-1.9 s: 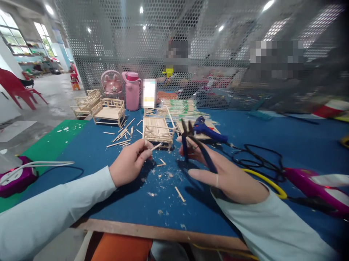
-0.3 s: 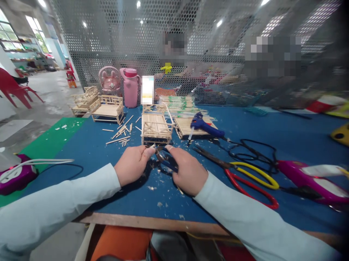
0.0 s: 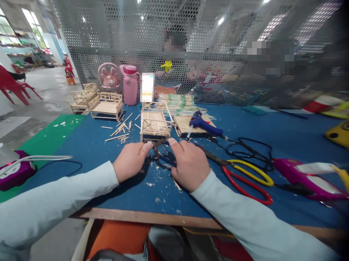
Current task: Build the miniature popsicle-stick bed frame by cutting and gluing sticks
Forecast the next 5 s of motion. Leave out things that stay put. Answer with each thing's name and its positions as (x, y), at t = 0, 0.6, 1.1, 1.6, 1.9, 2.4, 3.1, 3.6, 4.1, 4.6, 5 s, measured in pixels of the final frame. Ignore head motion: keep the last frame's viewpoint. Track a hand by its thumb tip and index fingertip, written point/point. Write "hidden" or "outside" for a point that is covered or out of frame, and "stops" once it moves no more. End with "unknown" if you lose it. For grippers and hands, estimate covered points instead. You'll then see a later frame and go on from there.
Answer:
dark-handled cutting pliers: (162, 152) (171, 146) (172, 150) (166, 158) (169, 159) (173, 151) (171, 152) (168, 157) (167, 158) (166, 158) (164, 160)
thin wooden stick: (151, 143) (152, 140) (146, 138) (142, 132) (159, 153) (143, 133) (156, 143) (152, 145) stops
left hand: (151, 142)/(143, 158) (158, 154)/(155, 153) (147, 138)/(147, 148) (145, 134)/(146, 142) (157, 155)/(154, 162) (145, 138)/(143, 148) (153, 147)/(147, 159) (154, 147)/(149, 161) (154, 148)/(146, 163) (155, 148)/(148, 161) (154, 149)/(143, 164)
right hand: (175, 162)/(168, 141) (181, 160)/(168, 140) (182, 162)/(165, 146) (187, 169)/(168, 145) (186, 169)/(168, 145) (191, 165)/(172, 140) (182, 165)/(164, 142) (177, 166)/(160, 148) (173, 167)/(159, 148) stops

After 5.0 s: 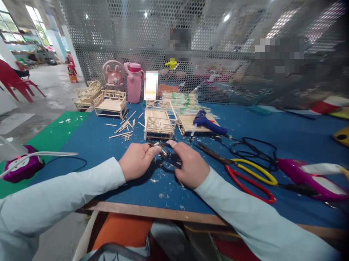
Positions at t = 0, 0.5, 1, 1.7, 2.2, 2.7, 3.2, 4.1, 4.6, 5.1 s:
dark-handled cutting pliers: (168, 157) (166, 152) (173, 148) (171, 157) (174, 154) (211, 165) (212, 153) stops
thin wooden stick: (156, 144) (156, 141) (155, 137) (155, 142) (151, 134) (151, 137) (151, 140) (151, 142) (154, 155) (154, 145)
short wooden stick: (181, 183) (181, 183) (181, 183) (181, 183) (181, 183) (181, 183) (181, 183) (155, 156) hidden hidden
small cut stick piece: hidden hidden hidden hidden hidden hidden hidden (155, 142) (168, 144) (170, 142)
left hand: (159, 146)/(147, 161) (157, 142)/(146, 158) (158, 143)/(155, 151) (157, 144)/(159, 143) (152, 135)/(148, 140) (154, 139)/(145, 149) (157, 132)/(148, 144) (156, 135)/(152, 143) (157, 146)/(156, 156) (155, 138)/(155, 146)
right hand: (175, 163)/(164, 144) (176, 159)/(170, 139) (179, 159)/(169, 138) (185, 163)/(169, 146) (185, 164)/(175, 142) (213, 179)/(212, 162) (154, 151)/(148, 150) (154, 146)/(151, 148) (171, 145)/(168, 149) (178, 156)/(169, 147)

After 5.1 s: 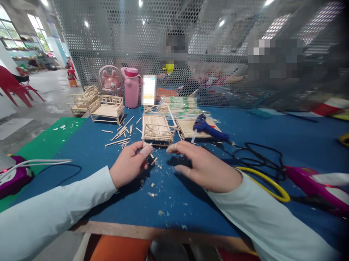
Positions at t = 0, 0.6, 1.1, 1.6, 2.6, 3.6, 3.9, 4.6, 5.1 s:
small cut stick piece: (168, 151) (195, 130) (161, 155) (177, 141) (163, 160) (166, 130) (168, 131) (175, 129) (178, 130)
left hand: (153, 146)/(152, 155) (158, 157)/(152, 167) (161, 158)/(159, 174) (182, 221)/(182, 179) (151, 151)/(153, 151) (159, 127)/(168, 111) (168, 130)/(173, 115) (164, 129)/(170, 119) (165, 129)/(170, 118)
right hand: (177, 165)/(167, 156) (194, 134)/(196, 135) (163, 160)/(160, 160) (178, 142)/(179, 143) (164, 161)/(161, 163) (166, 131)/(169, 134) (169, 132)/(173, 137) (178, 133)/(179, 125) (189, 134)/(183, 126)

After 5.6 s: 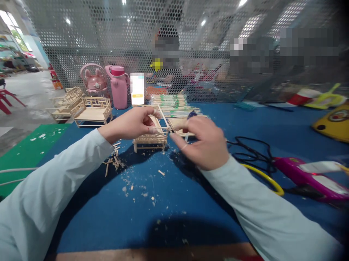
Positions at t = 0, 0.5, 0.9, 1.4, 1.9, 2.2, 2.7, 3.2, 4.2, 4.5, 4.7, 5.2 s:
blue hot glue gun: (193, 115) (193, 115) (193, 115) (193, 115) (193, 115) (193, 115) (201, 118) (202, 118) (208, 118) stops
small cut stick piece: (168, 130) (162, 130) (161, 131) (167, 131) (170, 143) (151, 167) (152, 175) (162, 158) hidden hidden hidden hidden
left hand: (158, 132)/(161, 121) (159, 131)/(161, 122) (158, 130)/(162, 122) (157, 120)/(159, 109) (172, 148)/(167, 150) (152, 171)/(150, 178) (153, 181)/(151, 186) (161, 162)/(159, 164) (164, 151)/(162, 148) (164, 151)/(163, 151) (165, 152)/(163, 151) (172, 166)/(168, 166)
right hand: (174, 132)/(174, 131) (161, 132)/(163, 133) (161, 135)/(165, 133) (168, 131)/(170, 134) (170, 144)/(168, 146) (198, 119)/(196, 113) (197, 122)/(197, 124) unknown

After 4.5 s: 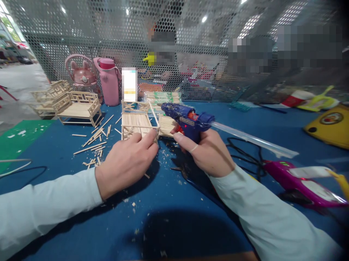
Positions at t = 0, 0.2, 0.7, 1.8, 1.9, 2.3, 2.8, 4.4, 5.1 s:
blue hot glue gun: (188, 120) (188, 119) (189, 118) (185, 129) (185, 128) (185, 129) (184, 129) hidden (188, 135)
small cut stick piece: hidden hidden hidden (141, 172) (141, 171) (141, 174) (142, 174) (137, 160) (139, 163)
left hand: (149, 151)/(149, 151) (150, 152)/(149, 152) (156, 169)/(152, 168) (139, 177)/(139, 179) (138, 177)/(139, 179) (140, 179)/(140, 181) (140, 181)/(139, 182) (136, 164)/(140, 166) (139, 167)/(141, 171)
right hand: (173, 133)/(174, 133) (173, 134)/(175, 134) (174, 132)/(174, 133) (190, 143)/(184, 145) (191, 143)/(185, 144) (192, 143)/(186, 145) (191, 143)/(177, 137) unknown

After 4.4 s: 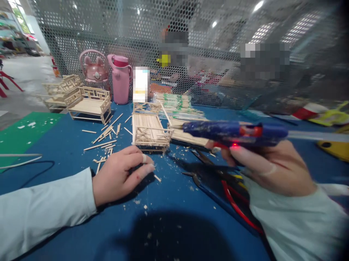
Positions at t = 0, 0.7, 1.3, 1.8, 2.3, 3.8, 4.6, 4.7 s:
blue hot glue gun: hidden (212, 142) (211, 141) (221, 122) (199, 119) stops
small cut stick piece: (151, 163) (152, 166) (152, 166) (153, 166) (160, 140) (166, 132) stops
left hand: (150, 167)/(153, 169) (153, 171)/(154, 174) (152, 171)/(153, 174) (153, 170)/(155, 172) (159, 144)/(158, 146) (155, 120)/(164, 112) (159, 135)/(165, 131) (162, 135)/(164, 133)

